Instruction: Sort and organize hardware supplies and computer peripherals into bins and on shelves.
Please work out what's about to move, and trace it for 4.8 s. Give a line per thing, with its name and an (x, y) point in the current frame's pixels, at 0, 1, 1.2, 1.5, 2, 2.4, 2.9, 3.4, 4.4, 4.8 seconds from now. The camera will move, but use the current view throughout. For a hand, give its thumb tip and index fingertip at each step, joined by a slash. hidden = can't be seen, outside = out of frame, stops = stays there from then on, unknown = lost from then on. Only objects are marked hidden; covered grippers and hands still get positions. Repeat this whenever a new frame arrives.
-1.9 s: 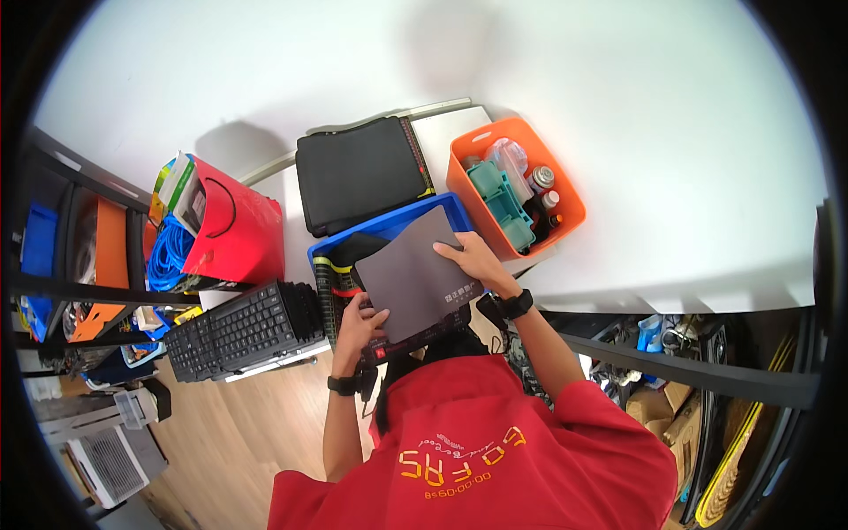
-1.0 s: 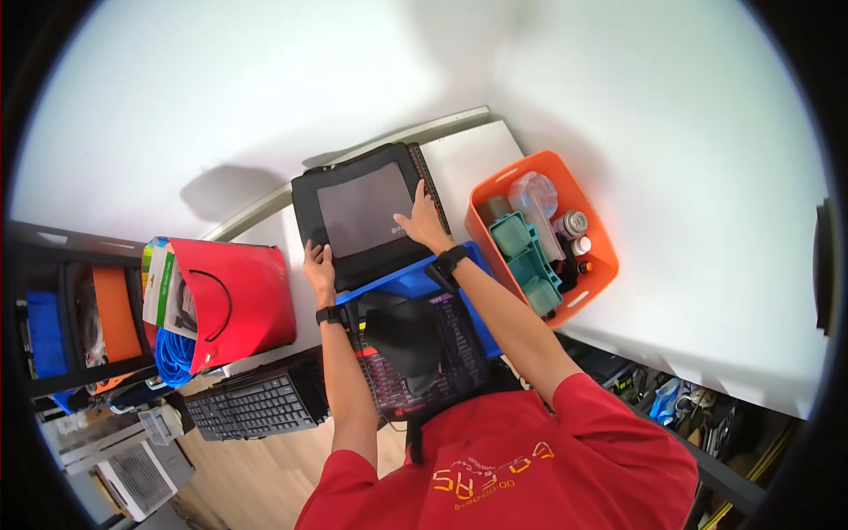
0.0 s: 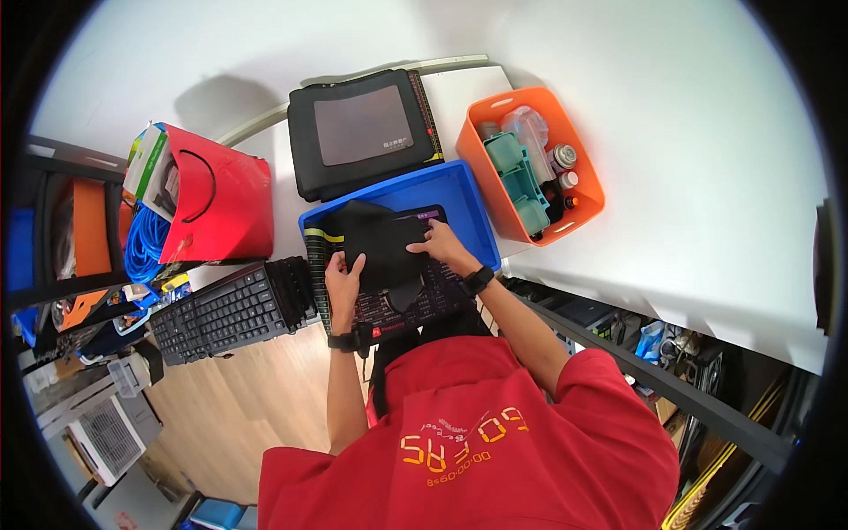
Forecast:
plain black mouse pad: (386, 250) (409, 280) (413, 281) (415, 279) (383, 207) (359, 126) stops
red and black plastic block: hidden hidden hidden hidden (397, 267) (397, 267) (397, 267) (395, 262) (393, 282) (438, 306)
left hand: (361, 257)/(352, 255) (421, 318)/(418, 299) (379, 294)/(367, 298) (384, 296)/(374, 303) (334, 233)/(322, 250) (311, 139)/(303, 141) (329, 179)/(313, 170) (387, 273)/(363, 252) (382, 286)/(364, 253) (429, 306)/(413, 262)
right hand: (410, 248)/(425, 225) (427, 249)/(439, 255) (439, 255)/(450, 248) (442, 257)/(447, 243) (432, 192)/(435, 181) (393, 116)/(399, 109) (400, 168)/(413, 145) (408, 268)/(418, 244) (418, 296)/(409, 258) (449, 323)/(440, 271)

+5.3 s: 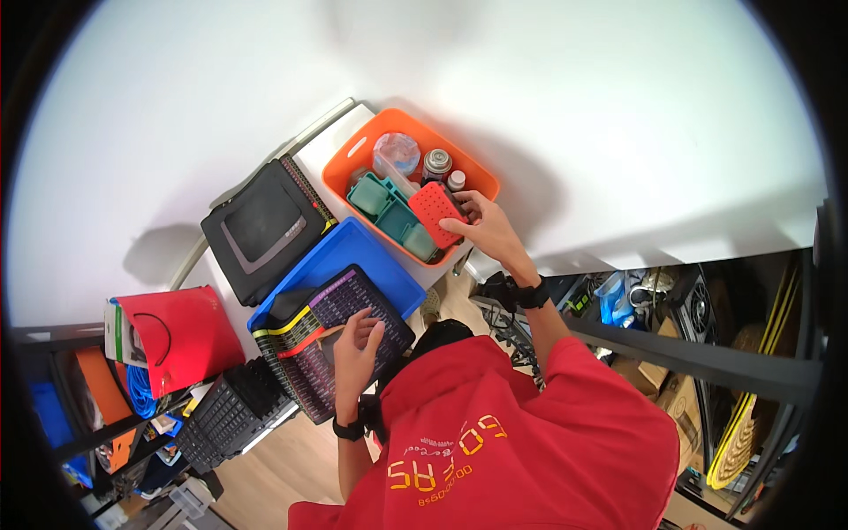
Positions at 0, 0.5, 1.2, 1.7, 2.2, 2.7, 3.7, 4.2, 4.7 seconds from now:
red and black plastic block: (436, 215) (403, 214) (400, 217) (391, 226) (390, 227) (396, 220) stops
orange and gray pouch: (331, 347) (331, 347) (331, 347) (331, 347) (331, 347) (335, 337) (325, 341) (352, 369) (392, 222)
left hand: (380, 326)/(370, 311) (392, 307)/(377, 297) (381, 310)/(368, 299) (393, 304)/(379, 293) (390, 301)/(377, 291) (351, 337)/(317, 331) (327, 356)/(336, 345) (351, 385)/(358, 371) (332, 343)/(347, 331)
right hand: (439, 226)/(451, 200) (415, 230)/(408, 201) (417, 224)/(396, 205) (402, 224)/(388, 217) (405, 228)/(386, 216) (429, 195)/(431, 188) (357, 316)/(347, 296) (363, 365)/(330, 327) (407, 222)/(398, 195)

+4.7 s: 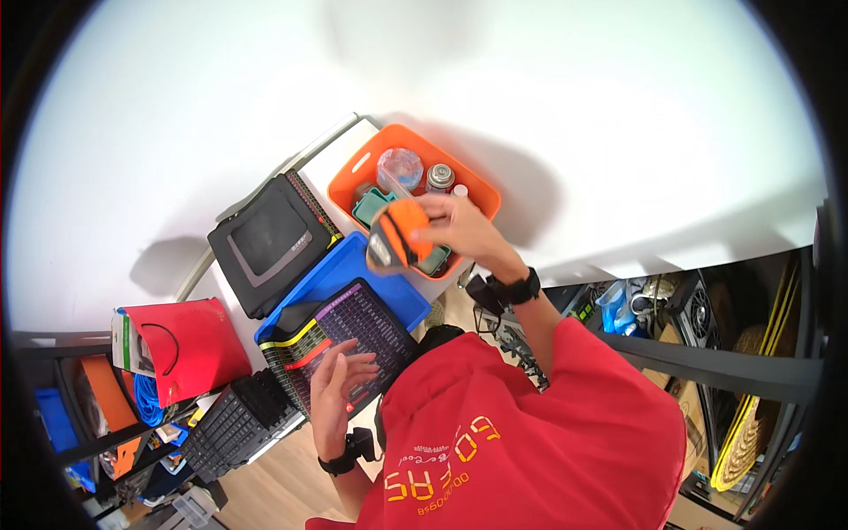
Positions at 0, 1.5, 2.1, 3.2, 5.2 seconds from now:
orange and gray pouch: (399, 236) (349, 191) stops
large desk mat with printed shortcut tables: (338, 344) (338, 344) (346, 353) (310, 394) (344, 345)
left hand: (340, 353)/(355, 342) (317, 413)/(299, 420) (320, 397)/(301, 405) (302, 404)/(303, 393) (325, 352)/(323, 343)
right hand: (413, 236)/(404, 210) (363, 282)/(359, 269) (391, 325)/(400, 302) (354, 403)/(331, 384) (373, 364)/(375, 347)

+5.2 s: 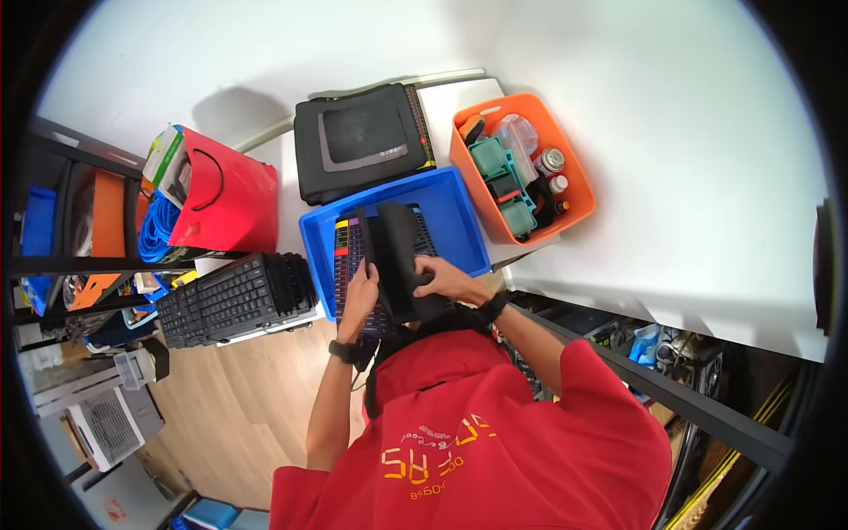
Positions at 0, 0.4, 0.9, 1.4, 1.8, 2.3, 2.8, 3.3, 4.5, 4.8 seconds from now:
large desk mat with printed shortcut tables: (392, 266) (387, 270) (381, 272) (381, 275) (372, 265) (390, 283) (399, 268) (349, 137) (357, 139) (357, 139)
left hand: (370, 264)/(368, 256) (363, 260)/(379, 265) (347, 260)/(371, 268) (369, 258)/(374, 253) (325, 291)/(333, 278) (343, 295)/(343, 292) (350, 306)/(333, 295) (286, 168)/(273, 161) (358, 282)/(335, 271) (363, 280)/(339, 278)
right hand: (415, 296)/(423, 281) (383, 292)/(392, 294) (387, 305)/(366, 276) (422, 247)/(421, 237) (446, 241)/(430, 243) (451, 273)/(453, 258) (461, 269)/(459, 242) (420, 138)/(430, 120) (443, 248)/(451, 228) (417, 272)/(424, 255)

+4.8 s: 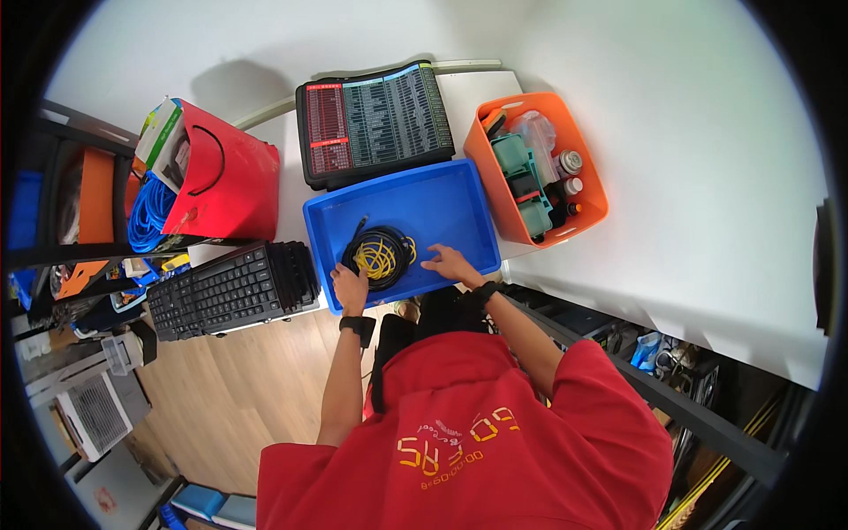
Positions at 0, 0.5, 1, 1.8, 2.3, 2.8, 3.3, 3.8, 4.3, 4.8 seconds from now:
yellow cable bundle: (379, 257) (381, 260) (382, 247) (424, 229) (443, 205) (418, 233) (210, 271) (157, 150) stops
coiled black cable: (378, 258) (382, 255) (381, 241) (363, 239) (369, 244) (369, 247) (369, 247) (399, 241) (405, 243) (394, 238)
left hand: (366, 269)/(341, 265) (369, 268)/(351, 269) (365, 256)/(354, 251) (369, 259)/(370, 255) (358, 262)/(343, 261) (402, 271)/(389, 247) (192, 293)/(185, 267) (136, 153)/(146, 153) (133, 140)/(147, 138) (155, 157)/(148, 154)
right hand: (423, 263)/(431, 246) (410, 250)/(416, 248) (426, 229)/(408, 231) (426, 225)/(412, 219) (447, 211)/(438, 193) (422, 250)/(409, 216) (343, 286)/(315, 247) (403, 251)/(435, 225) (399, 251)/(435, 239) (405, 248)/(430, 240)

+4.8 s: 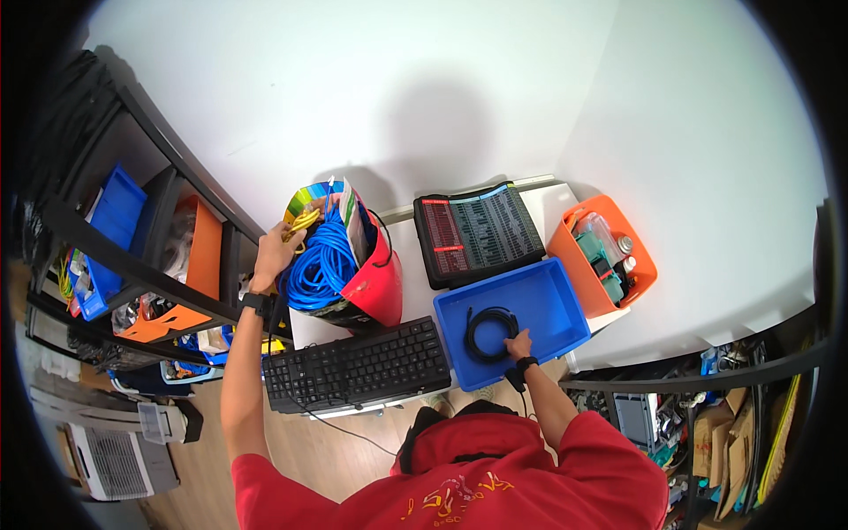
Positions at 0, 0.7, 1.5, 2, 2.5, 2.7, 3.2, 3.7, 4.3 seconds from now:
yellow cable bundle: (302, 223) (303, 222) (303, 222) (303, 222) (303, 222) (303, 222) (296, 219) (377, 201) (365, 221)
coiled black cable: (492, 335) (520, 309) (495, 346) (265, 296) (232, 288) (240, 304) (234, 312) (254, 247) (265, 237)
left hand: (306, 230)/(291, 226) (304, 231)/(299, 218) (474, 387)/(467, 371) (237, 324)/(242, 309) (213, 313)/(220, 300) (218, 324)/(223, 312) (214, 337)/(219, 327) (230, 265)/(245, 255) (238, 252)/(253, 243)
right hand: (504, 341)/(523, 333) (541, 317)/(556, 301) (536, 366)/(535, 326) (485, 389)/(473, 362) (337, 306)/(342, 285) (293, 275)/(298, 265) (288, 239)/(295, 220) (390, 199)/(388, 184) (382, 219)/(383, 221)

